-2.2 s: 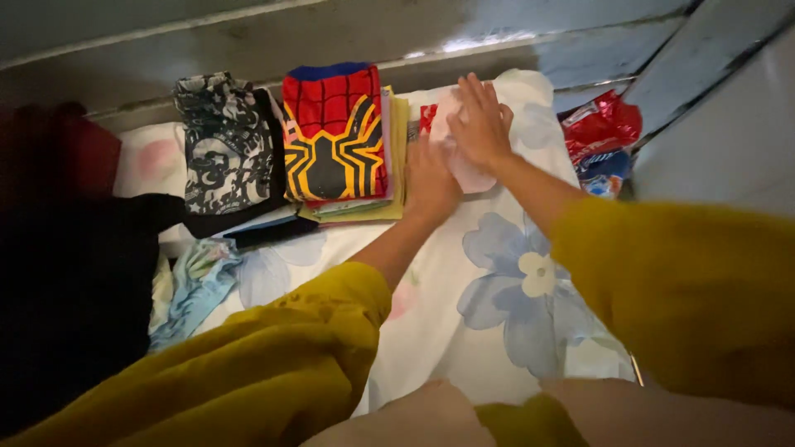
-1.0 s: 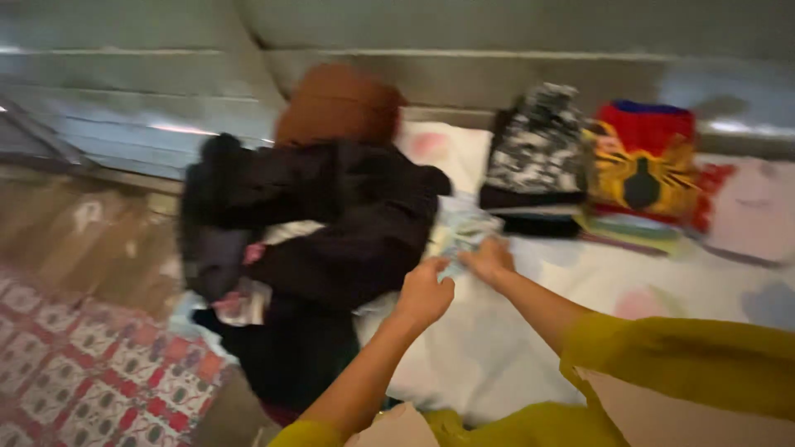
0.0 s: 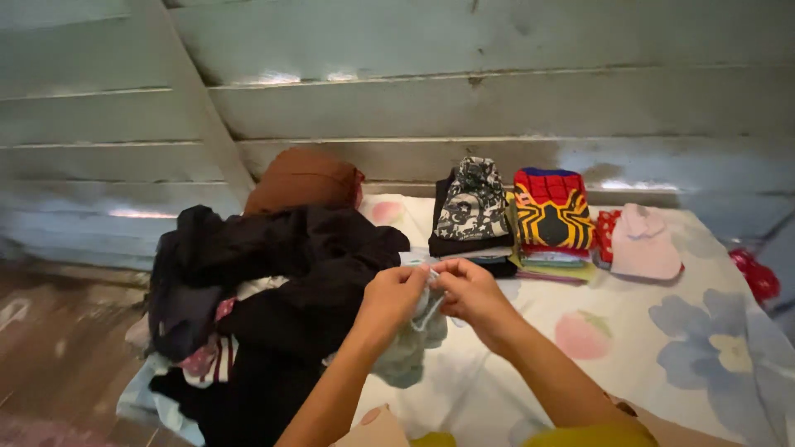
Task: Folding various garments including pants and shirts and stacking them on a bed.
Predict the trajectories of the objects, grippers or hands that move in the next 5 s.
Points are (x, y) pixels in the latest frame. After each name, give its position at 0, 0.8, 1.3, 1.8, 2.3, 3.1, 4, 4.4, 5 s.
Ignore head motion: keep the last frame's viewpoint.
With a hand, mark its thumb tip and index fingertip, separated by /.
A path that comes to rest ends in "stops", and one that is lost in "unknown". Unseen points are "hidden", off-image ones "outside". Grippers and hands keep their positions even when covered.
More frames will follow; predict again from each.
light blue printed shorts: (412, 325) outside outside outside outside outside (482, 297) (569, 270) (494, 258)
left hand: (422, 264)/(420, 280) outside outside outside outside outside (629, 312)/(595, 345) (561, 251)/(558, 270) (477, 190)/(466, 201)
right hand: (435, 275)/(432, 270) outside outside outside unknown

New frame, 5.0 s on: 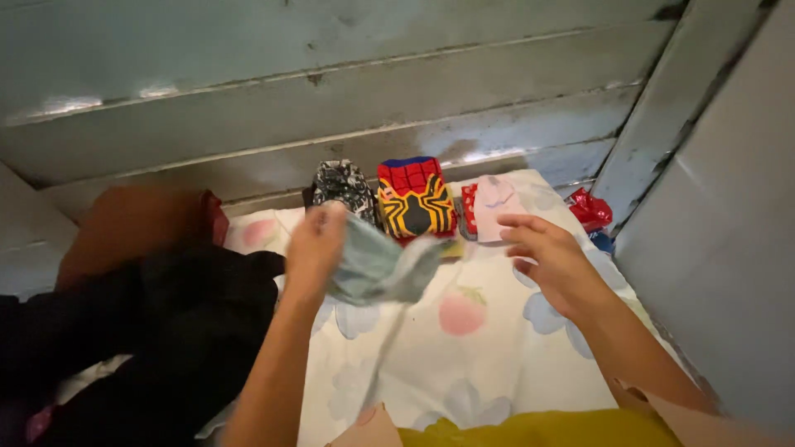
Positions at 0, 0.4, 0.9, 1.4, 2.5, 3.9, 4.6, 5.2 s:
light blue printed shorts: (376, 267) (414, 280) (449, 291) (475, 323) (501, 270) (412, 235) (442, 260) (489, 261)
left hand: (337, 207)/(334, 218) (361, 167)/(410, 205) (435, 289)/(446, 280) (479, 279)/(466, 267) (547, 176)/(522, 178) (503, 215)/(488, 197) (405, 226)/(398, 225) (498, 176)/(501, 194)
right hand: (506, 239)/(502, 226) (422, 192)/(393, 197) (456, 202)/(434, 206) (500, 263)/(493, 278) (513, 199)/(500, 209) (467, 231)/(451, 220) (472, 245)/(457, 240) (498, 204)/(512, 165)

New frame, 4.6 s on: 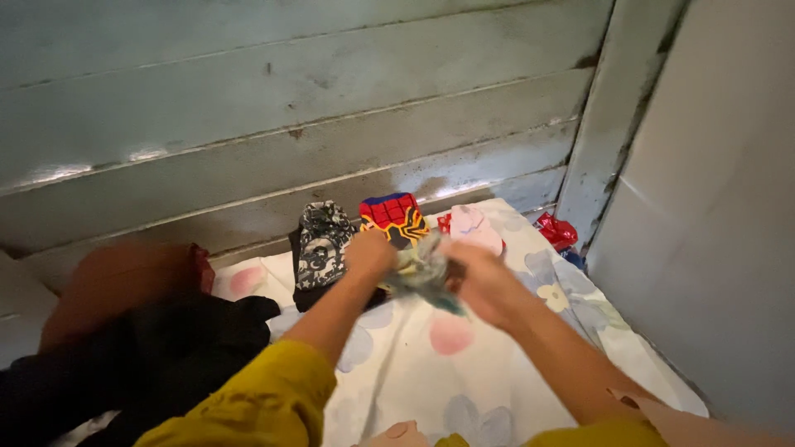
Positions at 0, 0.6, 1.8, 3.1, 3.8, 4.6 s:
light blue printed shorts: (422, 273) (464, 262) (411, 240) (441, 330) (444, 342) (449, 370)
left hand: (384, 248)/(378, 248) (459, 185)/(465, 202) (376, 202)/(352, 200) (382, 380)/(385, 355) (423, 407)/(429, 400) (393, 361)/(376, 359)
right hand: (447, 249)/(434, 248) (464, 211)/(470, 178) (472, 207)/(470, 195) (449, 406)/(437, 388) (522, 375)/(517, 369) (471, 312)/(480, 307)

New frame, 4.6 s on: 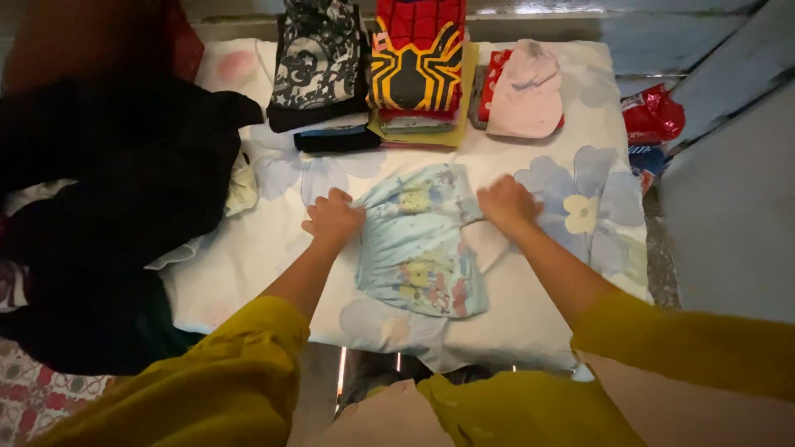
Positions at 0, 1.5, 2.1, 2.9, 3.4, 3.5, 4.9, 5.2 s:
light blue printed shorts: (417, 242) (423, 282) (414, 207) (411, 229) (407, 232) (404, 231) (441, 226) (431, 227)
left hand: (363, 210)/(349, 200) (374, 273)/(364, 244) (345, 236)/(357, 222) (359, 240)/(339, 226) (364, 226)/(353, 212) (361, 223)/(343, 218) (422, 213)/(410, 195) (404, 219)/(403, 201)
right hand: (476, 192)/(491, 190) (472, 264)/(470, 235) (477, 240)/(471, 230) (472, 234)/(488, 245) (447, 208)/(458, 197) (441, 202)/(452, 190) (460, 206)/(463, 199) (438, 225)/(460, 184)

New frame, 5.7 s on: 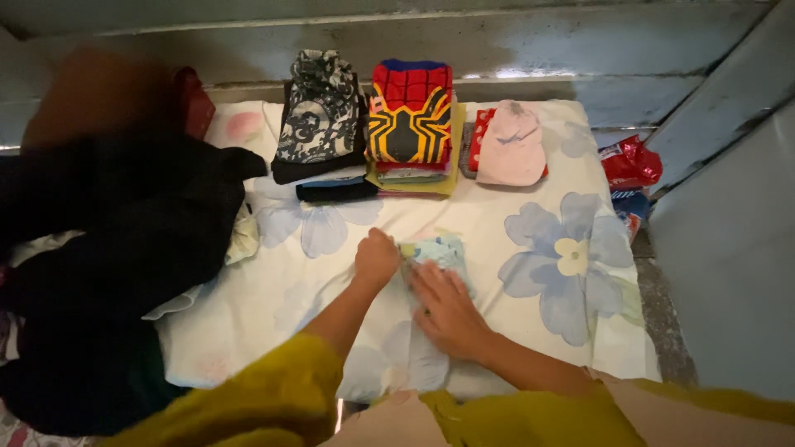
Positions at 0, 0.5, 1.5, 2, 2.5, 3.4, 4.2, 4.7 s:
light blue printed shorts: (435, 261) (469, 244) (508, 137) (500, 127) (499, 138) stops
pale yellow shorts: (241, 236) (241, 236) (241, 236) (241, 236) (245, 223) (252, 204) (123, 167) (260, 211)
black garment: (130, 230) (130, 230) (130, 230) (130, 230) (130, 230) (120, 188) (102, 188) (102, 188)
left hand: (396, 238)/(386, 242) (454, 225)/(460, 227) (530, 158)/(524, 144) (505, 154)/(510, 129) (249, 222)/(252, 210) (23, 185)/outside (40, 108)/(100, 136) (245, 138)/(272, 152)
right hand: (416, 314)/(414, 277) (480, 239)/(485, 225) (500, 159)/(504, 116) (485, 170)/(505, 124) (257, 233)/(255, 193) (256, 204)/(261, 212) (112, 94)/(190, 78) (270, 147)/(286, 133)

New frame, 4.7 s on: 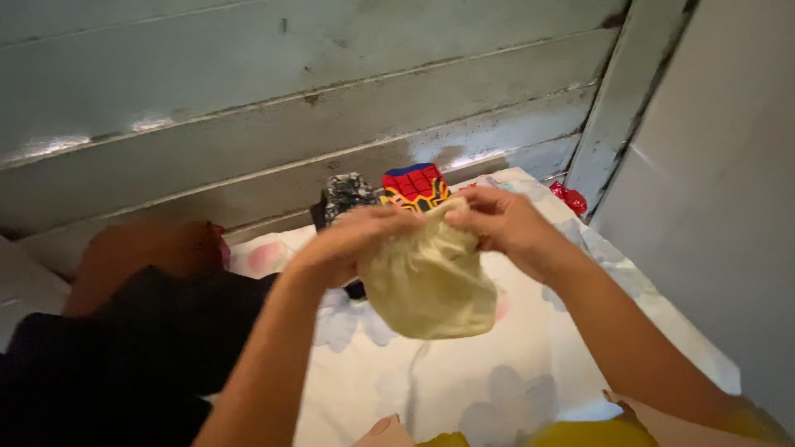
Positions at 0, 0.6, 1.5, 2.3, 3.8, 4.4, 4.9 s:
pale yellow shorts: (429, 279) (479, 281) (486, 314) (473, 324) (472, 316) (475, 298) (470, 317)
left hand: (414, 223)/(424, 231) (430, 253)/(422, 253) (419, 334)/(415, 314) (481, 374)/(465, 356) (434, 332)/(427, 338) (470, 336)/(438, 313) (462, 326)/(428, 313)
right hand: (452, 219)/(441, 212) (497, 227)/(501, 234) (488, 378)/(478, 369) (541, 351)/(532, 340) (475, 283)/(472, 281) (463, 324)/(443, 299) (471, 308)/(469, 288)

